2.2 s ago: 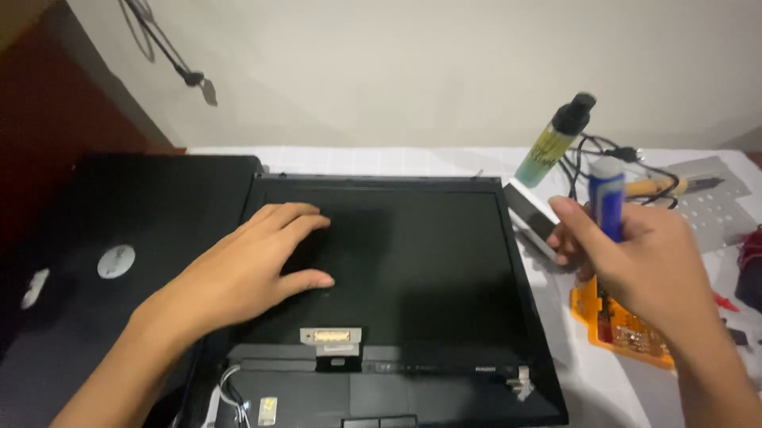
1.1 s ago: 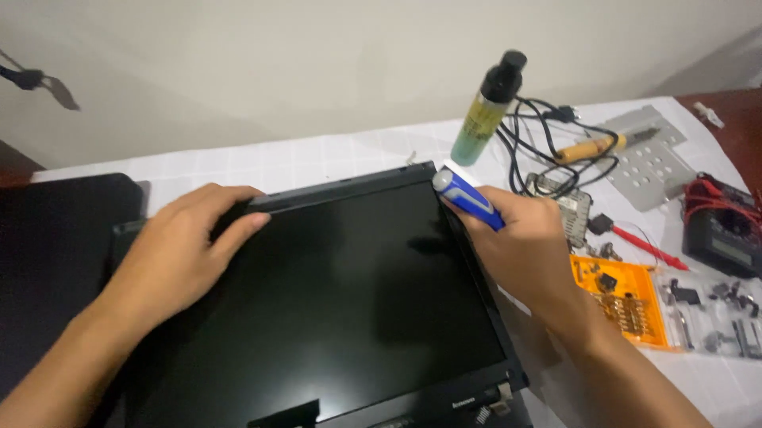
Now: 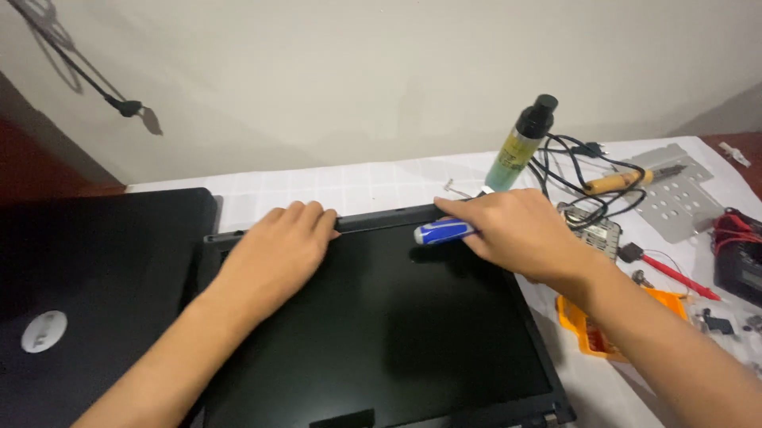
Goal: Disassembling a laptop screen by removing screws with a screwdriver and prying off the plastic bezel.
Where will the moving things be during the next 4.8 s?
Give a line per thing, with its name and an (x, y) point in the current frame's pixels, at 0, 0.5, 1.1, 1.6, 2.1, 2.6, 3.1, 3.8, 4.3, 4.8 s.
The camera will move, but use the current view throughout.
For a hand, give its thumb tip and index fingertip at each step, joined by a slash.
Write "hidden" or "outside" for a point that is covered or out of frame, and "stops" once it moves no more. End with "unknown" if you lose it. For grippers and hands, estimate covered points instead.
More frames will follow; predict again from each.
blue and grey screwdriver: (458, 228) (406, 242) (405, 243) (522, 252) (513, 260) (526, 265) (486, 427) (453, 395) (456, 413) (454, 415)
black plastic screen bezel: (355, 222) (353, 221) (347, 218) (343, 222) (346, 220) (345, 206) (345, 222) (353, 223) (349, 205) (337, 172)
left hand: (321, 239)/(328, 219) (321, 247)/(319, 228) (321, 238)/(316, 220) (328, 237)/(313, 222) (314, 234)/(315, 217) (312, 225)/(313, 203) (336, 264)/(333, 230) (310, 386)/(285, 407) (310, 391)/(282, 427) (325, 396)/outside
right hand: (466, 228)/(444, 202) (412, 237)/(395, 204) (410, 233)/(394, 196) (480, 248)/(528, 281) (503, 272)/(508, 263) (516, 265)/(520, 248) (463, 423)/(469, 399) (435, 397)/(456, 389) (433, 388)/(474, 408) outside/(436, 395)

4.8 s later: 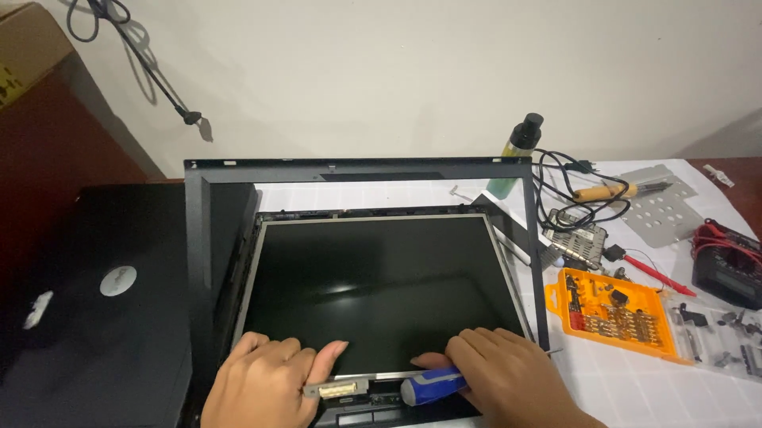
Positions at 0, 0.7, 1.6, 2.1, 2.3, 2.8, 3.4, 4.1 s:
blue and grey screwdriver: (450, 382) (550, 366) (611, 297) (669, 257) (639, 258) (562, 269) (531, 284) (545, 297)
black plastic screen bezel: (361, 170) (416, 215) (416, 169) (441, 94) (454, 58) (367, 58) (283, 122) (185, 169)
left hand: (340, 355)/(295, 390) (315, 329)/(308, 360) (340, 366)/(330, 322) (274, 250)/(297, 232) (167, 197)/(217, 190) (344, 306)/(347, 293) (121, 278)/(148, 259) (79, 295)/(81, 250)
right hand: (424, 417)/(436, 364) (517, 352)/(503, 356) (563, 281)/(545, 300) (631, 224)/(587, 198) (600, 230)/(548, 222) (516, 258)/(480, 240) (539, 234)/(487, 266) (572, 248)/(505, 281)

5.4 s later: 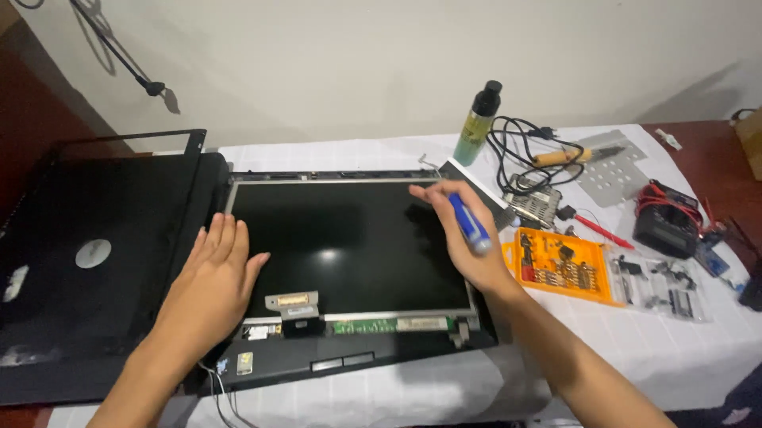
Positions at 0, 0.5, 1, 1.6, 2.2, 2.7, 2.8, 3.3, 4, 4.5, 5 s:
blue and grey screwdriver: (461, 212) (505, 232) (508, 248) (510, 252) (532, 245) (524, 238) (524, 243) (540, 259) (500, 271) (509, 263) (510, 281)
left hand: (264, 263)/(242, 224) (354, 277)/(366, 256) (479, 296)/(484, 288) (475, 296)/(482, 292) (441, 300)/(461, 296) (531, 242)/(569, 189) (537, 245)/(568, 213) (541, 264)/(572, 236) (534, 294)/(519, 252) (521, 284)/(519, 247) (495, 302)/(503, 291)
right hand: (434, 193)/(428, 197) (452, 223)/(449, 258) (458, 239)/(473, 273) (461, 244)/(471, 279) (489, 230)/(485, 271) (481, 267)/(509, 288) (485, 272)/(489, 285) (502, 292)/(500, 289) (488, 286)/(473, 261) (476, 303)/(476, 283) (492, 297)/(480, 306)

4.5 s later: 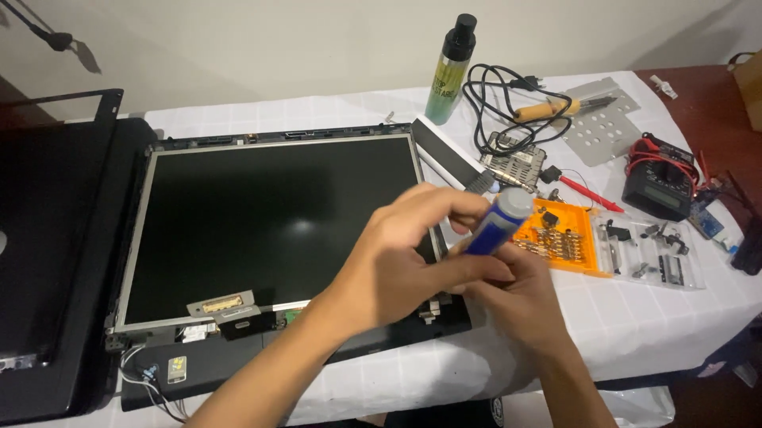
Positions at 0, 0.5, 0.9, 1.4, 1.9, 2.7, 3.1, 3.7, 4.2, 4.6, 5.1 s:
blue and grey screwdriver: (488, 238) (490, 258) (486, 254) (478, 248) (467, 241) (465, 231) (444, 234) (409, 189) (408, 189) (386, 66) (393, 58)
left hand: (501, 267)/(498, 221) (471, 288)/(480, 274) (481, 292)/(467, 277) (482, 288)/(441, 282) (470, 282)/(441, 284) (469, 273)/(445, 280) (477, 257)/(469, 267) (446, 209)/(448, 211) (444, 203)/(444, 207) (421, 84)/(419, 99) (412, 87)/(412, 89)
right hand: (452, 282)/(452, 259) (470, 276)/(457, 285) (464, 281)/(458, 275) (461, 285)/(454, 282) (438, 292)/(439, 283) (456, 281)/(441, 276) (456, 284)/(444, 278) (452, 293)/(448, 287) (529, 217)/(526, 229) (497, 202)/(496, 212) (385, 78)/(399, 51)

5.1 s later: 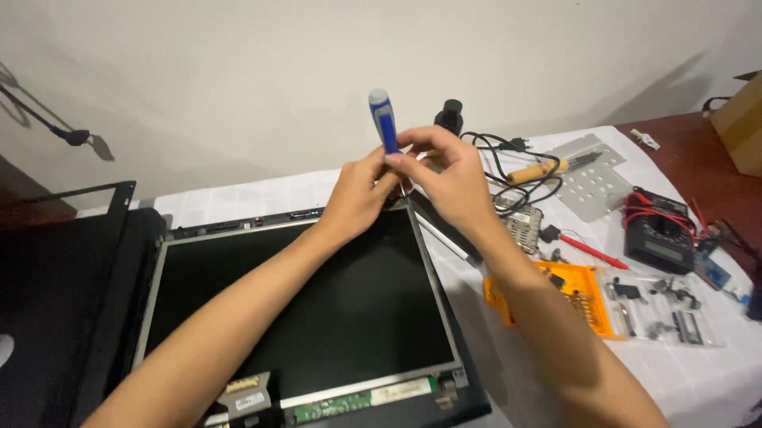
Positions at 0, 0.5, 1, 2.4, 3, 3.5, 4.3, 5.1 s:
blue and grey screwdriver: (389, 143) (394, 152) (398, 155) (418, 159) (417, 163) (407, 173) (419, 148) (425, 159)
left hand: (409, 166)/(409, 167) (411, 166)/(410, 174) (410, 176)/(412, 171) (412, 188)/(415, 181) (415, 192)/(411, 192) (415, 198)/(401, 199) (409, 188)/(410, 189) (417, 189)/(411, 187)
right hand: (383, 162)/(395, 137) (384, 170)/(395, 148) (382, 171)/(399, 147) (394, 179)/(412, 149) (401, 170)/(391, 170) (397, 189)/(412, 170) (408, 170)/(410, 171) (401, 176)/(399, 175)

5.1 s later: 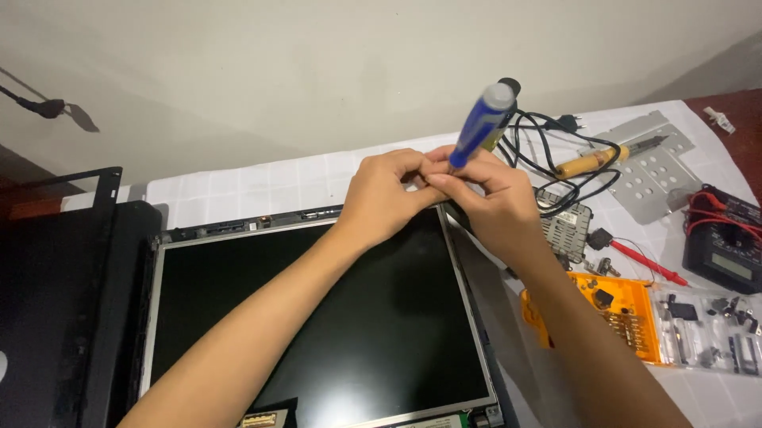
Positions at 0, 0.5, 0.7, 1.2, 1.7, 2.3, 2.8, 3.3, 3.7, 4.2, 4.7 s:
blue and grey screwdriver: (463, 152) (440, 147) (440, 153) (417, 135) (403, 137) (387, 129) (179, 218) (79, 208) (80, 185) (76, 193) (114, 201)
left hand: (449, 186)/(441, 182) (447, 191)/(431, 185) (450, 186)/(449, 187) (442, 185)/(430, 187) (438, 175)/(430, 186) (426, 161)/(426, 167) (258, 243)/(280, 254) (153, 221)/(187, 231) (135, 215)/(156, 218) (137, 224)/(139, 238) (137, 231)/(138, 240)
right hand: (433, 175)/(431, 172) (433, 174)/(439, 170) (436, 175)/(436, 177) (448, 201)/(448, 193) (441, 193)/(450, 200) (476, 187)/(474, 185) (580, 281)/(565, 283) (575, 300)/(559, 300) (356, 259)/(352, 220) (79, 197)/(84, 184) (97, 230)/(109, 206)

